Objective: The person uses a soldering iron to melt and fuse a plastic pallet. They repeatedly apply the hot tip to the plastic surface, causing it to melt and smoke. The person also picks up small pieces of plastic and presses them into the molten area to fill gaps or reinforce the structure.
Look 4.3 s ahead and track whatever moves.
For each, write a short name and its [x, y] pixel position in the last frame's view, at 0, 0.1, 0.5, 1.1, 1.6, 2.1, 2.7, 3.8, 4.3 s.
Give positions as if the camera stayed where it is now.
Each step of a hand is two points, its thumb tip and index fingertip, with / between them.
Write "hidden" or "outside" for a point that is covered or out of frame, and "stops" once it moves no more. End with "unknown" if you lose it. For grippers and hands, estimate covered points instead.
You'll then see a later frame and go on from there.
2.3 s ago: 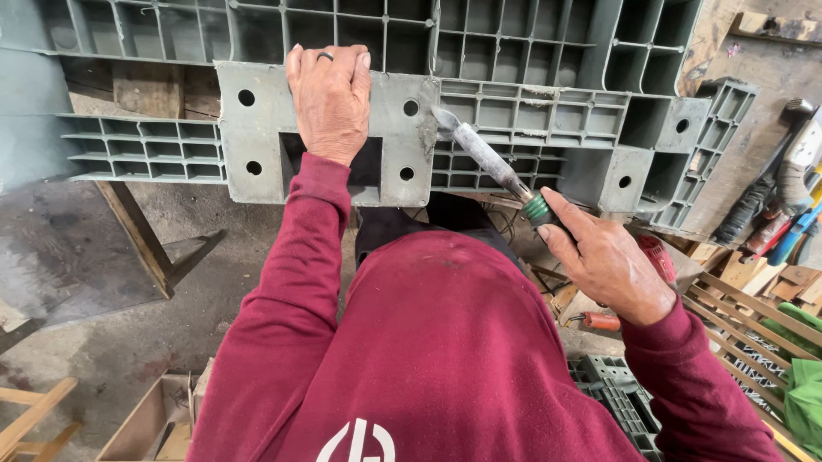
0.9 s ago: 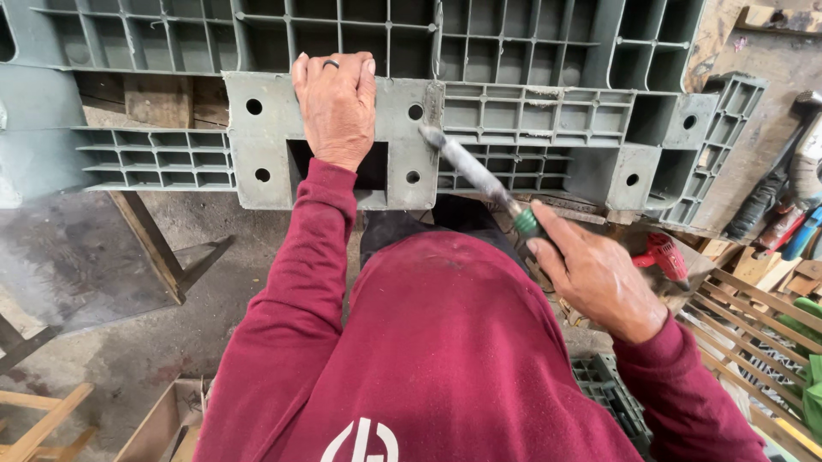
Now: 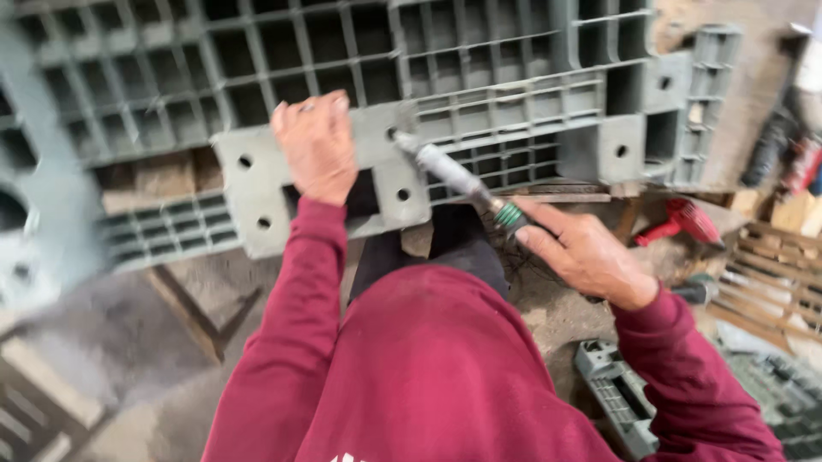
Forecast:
soldering iron with green collar: [495, 205] [517, 202] [815, 172] outside outside outside outside outside [682, 185]
small crumpled gray wad: hidden hidden hidden outside outside outside hidden outside [514, 143]
left hand: [341, 100]/[340, 95] [342, 99]/[341, 95] [421, 110]/[419, 97] outside outside outside outside outside [495, 158]/[488, 123]
right hand: [526, 233]/[519, 197] [544, 241]/[538, 201] [774, 213]/[781, 188] outside/[821, 58] outside/[788, 77] outside/[794, 70] outside/[788, 85] [792, 142]/[793, 109] [646, 230]/[656, 191]

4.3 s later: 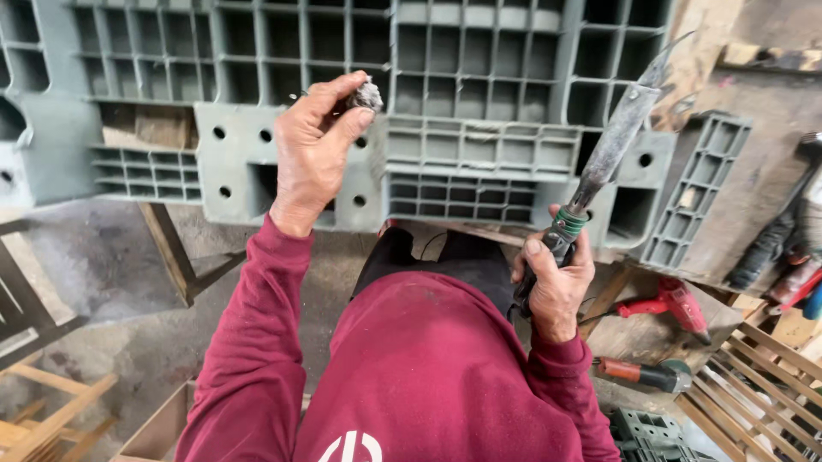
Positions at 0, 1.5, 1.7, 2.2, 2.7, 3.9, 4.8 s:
soldering iron with green collar: [577, 205] [467, 253] [463, 279] [468, 279] [468, 272] [454, 258] [450, 242]
small crumpled gray wad: [367, 98] [377, 136] [376, 90] [390, 147] [402, 147] [391, 151] [364, 124]
left hand: [371, 117]/[366, 79] [363, 119]/[365, 105] [347, 95]/[345, 76] [368, 151]/[358, 134] [379, 148]/[371, 132] [381, 154]/[372, 135] [365, 137]/[365, 116]
right hand: [530, 241]/[556, 207] [464, 305]/[465, 264] [456, 326]/[464, 286] [484, 320]/[472, 286] [484, 316]/[475, 278] [460, 301]/[460, 260] [454, 286]/[462, 243]

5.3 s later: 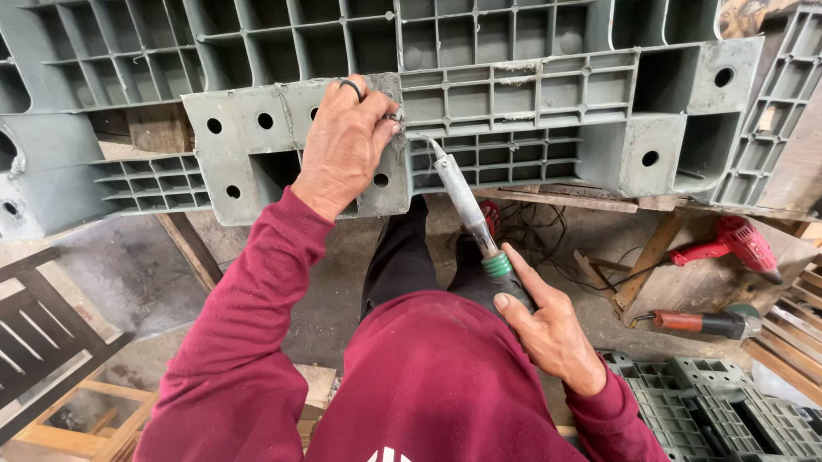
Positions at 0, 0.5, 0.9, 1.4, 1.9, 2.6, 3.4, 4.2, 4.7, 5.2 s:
soldering iron with green collar: [488, 248] [486, 225] [487, 211] [483, 211] [478, 219] [523, 253] [460, 249] [461, 243] [485, 235] [497, 182]
small crumpled gray wad: [394, 119] [393, 107] [389, 106] [386, 107] [387, 110] [364, 84] [335, 50] [337, 47] [339, 53] [331, 63]
left hand: [397, 127]/[392, 111] [394, 117]/[392, 105] [388, 120]/[385, 107] [387, 120]/[383, 107] [387, 124]/[384, 110] [379, 144]/[386, 130] [333, 48]/[322, 37] [343, 50]/[330, 37] [342, 56]/[329, 41] [335, 62]/[322, 52]
right hand: [500, 299]/[506, 245] [494, 279]/[505, 211] [504, 267]/[506, 192] [511, 278]/[501, 226] [495, 278]/[500, 201] [527, 297]/[518, 264] [471, 287]/[474, 240] [504, 267]/[459, 280] [537, 250]/[494, 270] [525, 213]/[523, 165]

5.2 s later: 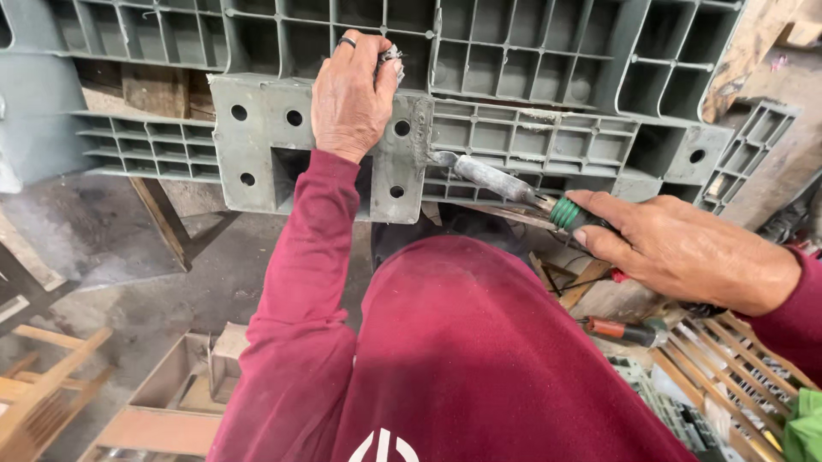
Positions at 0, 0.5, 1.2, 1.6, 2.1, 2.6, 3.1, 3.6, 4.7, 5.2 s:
soldering iron with green collar: [546, 205] [554, 190] [533, 169] [518, 178] [510, 195] [492, 238] [494, 237] [490, 212] [503, 189] [517, 180]
small crumpled gray wad: [392, 63] [391, 57] [380, 46] [375, 43] [371, 40] [378, 51] [380, 51] [379, 45] [367, 50] [360, 191]
left hand: [396, 62]/[385, 51] [395, 62]/[383, 49] [384, 52]/[373, 42] [380, 48]/[367, 39] [378, 46]/[363, 38] [380, 50]/[368, 42] [383, 48]/[369, 39] [381, 47]/[369, 38] [367, 45]/[354, 16] [360, 193]/[344, 171]
right hand: [575, 240]/[566, 192] [588, 216]/[592, 184] [563, 188]/[591, 181] [545, 194]/[578, 186] [534, 221]/[556, 200] [506, 276]/[510, 236] [510, 272]/[514, 225] [509, 253]/[517, 209] [525, 227]/[527, 181] [554, 218]/[543, 174]

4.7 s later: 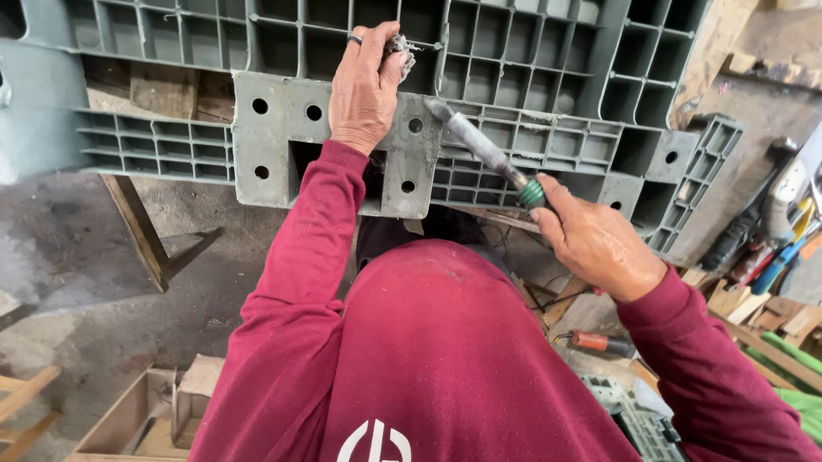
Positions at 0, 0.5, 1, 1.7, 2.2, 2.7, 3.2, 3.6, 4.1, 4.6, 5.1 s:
soldering iron with green collar: [519, 181] [530, 175] [546, 188] [559, 181] [564, 173] [559, 185] [560, 169] [583, 187] [581, 197] [571, 195] [542, 213]
small crumpled gray wad: [401, 55] [390, 175] [406, 184] [421, 194] [425, 196] [428, 192] [430, 192] [448, 151] [469, 116] [463, 102] [428, 185]
left hand: [401, 50]/[393, 24] [388, 177]/[378, 154] [426, 222]/[414, 186] [436, 214]/[416, 185] [438, 213]/[419, 185] [437, 212]/[422, 183] [431, 204]/[424, 183] [453, 168]/[441, 142] [468, 124]/[465, 101] [460, 104]/[459, 99] [421, 191]/[426, 181]
right hand: [539, 214]/[540, 174] [564, 207]/[551, 171] [580, 211]/[566, 172] [595, 202]/[581, 166] [599, 194]/[584, 157] [595, 206]/[579, 168] [594, 196]/[579, 161] [604, 219]/[586, 191] [602, 229]/[586, 201] [586, 233]/[576, 200] [560, 254]/[562, 211]

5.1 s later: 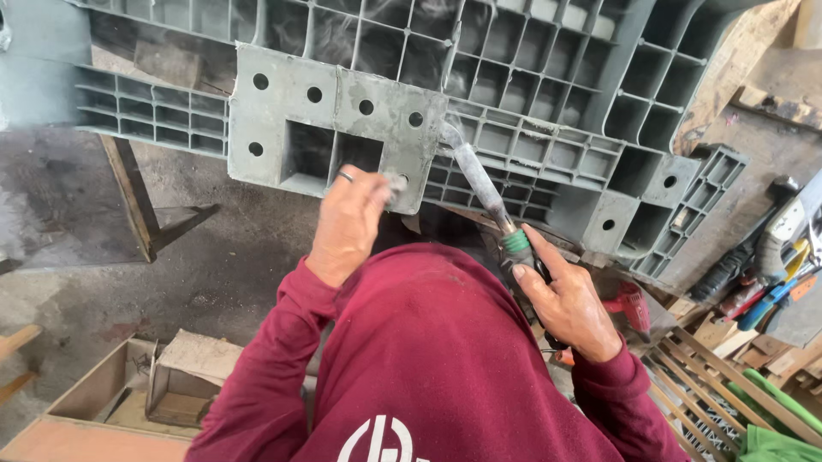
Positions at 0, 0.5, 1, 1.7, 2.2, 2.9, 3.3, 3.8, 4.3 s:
soldering iron with green collar: [507, 227] [486, 223] [467, 203] [512, 236] [479, 155] [452, 120] [439, 100] [426, 96] [450, 155]
small crumpled gray wad: [392, 189] [379, 174] [325, 93] [300, 41] [284, 6] [304, 26] [284, 22] [273, 19] [280, 59]
left hand: [384, 193]/[390, 184] [373, 188]/[374, 177] [315, 111]/[320, 89] [240, 72]/[244, 27] [299, 37]/[307, 16] [302, 32]/[303, 6] [297, 39]/[302, 22] [321, 45]/[296, 29] [291, 64]/[274, 26]
right hand: [520, 271]/[528, 227] [495, 264]/[505, 224] [461, 251]/[461, 228] [486, 274]/[503, 244] [471, 196]/[473, 178] [446, 158]/[464, 117] [439, 135]/[450, 100] [424, 135]/[437, 98] [441, 203]/[458, 163]

